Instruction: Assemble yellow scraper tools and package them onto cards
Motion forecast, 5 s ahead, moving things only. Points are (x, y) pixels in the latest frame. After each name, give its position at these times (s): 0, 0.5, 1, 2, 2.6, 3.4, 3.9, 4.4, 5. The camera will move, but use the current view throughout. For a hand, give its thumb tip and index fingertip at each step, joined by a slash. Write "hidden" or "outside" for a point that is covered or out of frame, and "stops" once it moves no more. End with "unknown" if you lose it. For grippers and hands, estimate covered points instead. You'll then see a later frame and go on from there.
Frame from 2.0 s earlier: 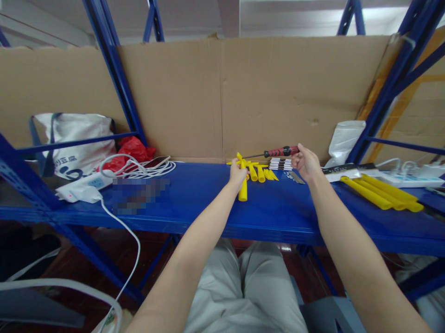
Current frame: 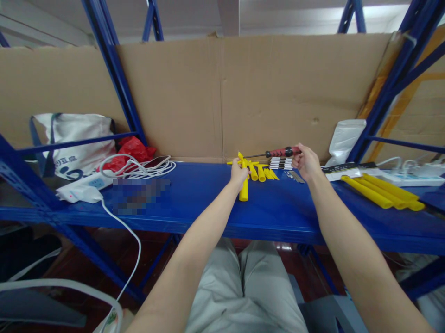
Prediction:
red and black screwdriver: (277, 153) (277, 153) (277, 152) (280, 157) (278, 166) (266, 182) stops
left hand: (247, 170)/(242, 157) (249, 170)/(244, 159) (249, 173)/(245, 162) (252, 175)/(249, 165) (249, 172)/(247, 159) (255, 178)/(250, 166) (254, 177)/(251, 169) (251, 174)/(250, 169) (244, 174)/(246, 169)
right hand: (296, 141)/(297, 148) (299, 138)/(294, 148) (293, 142)/(296, 150) (296, 142)/(303, 153) (289, 153)/(294, 157) (271, 183)/(278, 182) (308, 170)/(306, 168) (290, 175)/(295, 177) (291, 166)/(290, 164)

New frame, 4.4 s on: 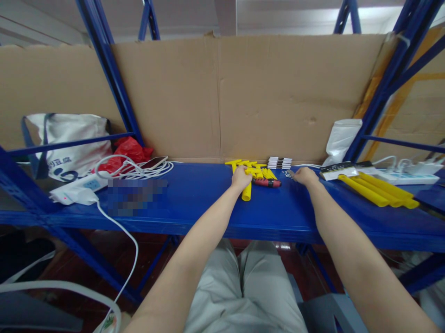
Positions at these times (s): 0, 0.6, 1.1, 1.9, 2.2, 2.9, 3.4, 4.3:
black and white packaging card: hidden hidden hidden hidden (276, 152) (254, 157) (256, 157) (260, 150)
left hand: (249, 174)/(248, 169) (242, 174)/(244, 169) (242, 171)/(245, 166) (245, 170)/(246, 165) (248, 164)/(250, 165) (243, 159)/(250, 162) (243, 160)/(249, 164) unknown
right hand: (288, 175)/(293, 177) (289, 165)/(287, 164) (279, 159)/(275, 152) (274, 158)/(272, 160) (272, 153)/(268, 150) (266, 158)/(262, 157) (269, 156)/(267, 156) (273, 154)/(273, 156)

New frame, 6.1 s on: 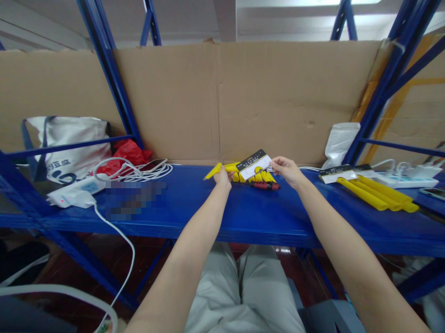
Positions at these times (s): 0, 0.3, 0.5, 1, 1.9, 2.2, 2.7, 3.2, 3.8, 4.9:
yellow scraper: (224, 172) (234, 172) (234, 172) (237, 173) (261, 176) (263, 176) (265, 184) (260, 186) (264, 186) (276, 180)
left hand: (223, 165)/(225, 166) (235, 165)/(237, 167) unknown
right hand: (268, 162)/(271, 165) (264, 165)/(266, 168) (265, 163)/(267, 167) (265, 162)/(267, 165) (265, 161)/(267, 165) (264, 160)/(268, 164) (267, 163)/(269, 164) (260, 173)/(262, 169) (253, 184)/(252, 167) (268, 174)/(260, 167)

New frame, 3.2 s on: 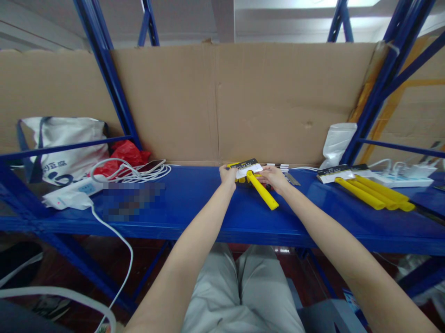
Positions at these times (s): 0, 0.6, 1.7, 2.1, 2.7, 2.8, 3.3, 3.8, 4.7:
yellow scraper: (259, 186) (262, 186) (274, 181) (299, 170) (355, 179) (356, 180) (365, 184) stops
black and white packaging card: (248, 168) (247, 170) (259, 160) (290, 148) (344, 168) (345, 169) stops
left hand: (238, 170)/(229, 161) (240, 171)/(237, 164) (243, 172)/(242, 165) (248, 176)/(250, 170) (248, 178)/(251, 172) (248, 178)/(252, 172) (244, 182)/(245, 177) (238, 181)/(236, 176) (229, 169)/(231, 164)
right hand: (258, 173)/(261, 169) (251, 185)/(251, 167) (266, 174)/(258, 167) (293, 163)/(288, 156) (348, 177)/(344, 175) (349, 177)/(344, 176) (321, 160)/(317, 158) (290, 170)/(286, 169) (287, 170)/(283, 170)

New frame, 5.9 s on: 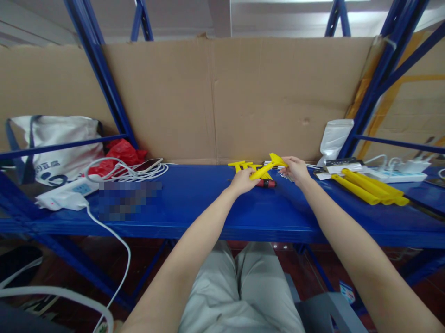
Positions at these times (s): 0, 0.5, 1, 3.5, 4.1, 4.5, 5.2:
yellow scraper: (264, 170) (248, 176) (237, 181) stops
left hand: (259, 179)/(258, 175) (254, 176)/(252, 175) (248, 176)/(245, 174) (250, 180)/(247, 178) stops
right hand: (281, 158)/(280, 159) (262, 166)/(256, 165) (256, 170)/(252, 173) (288, 174)/(296, 177) (292, 178)/(299, 175) (290, 178)/(298, 175) unknown

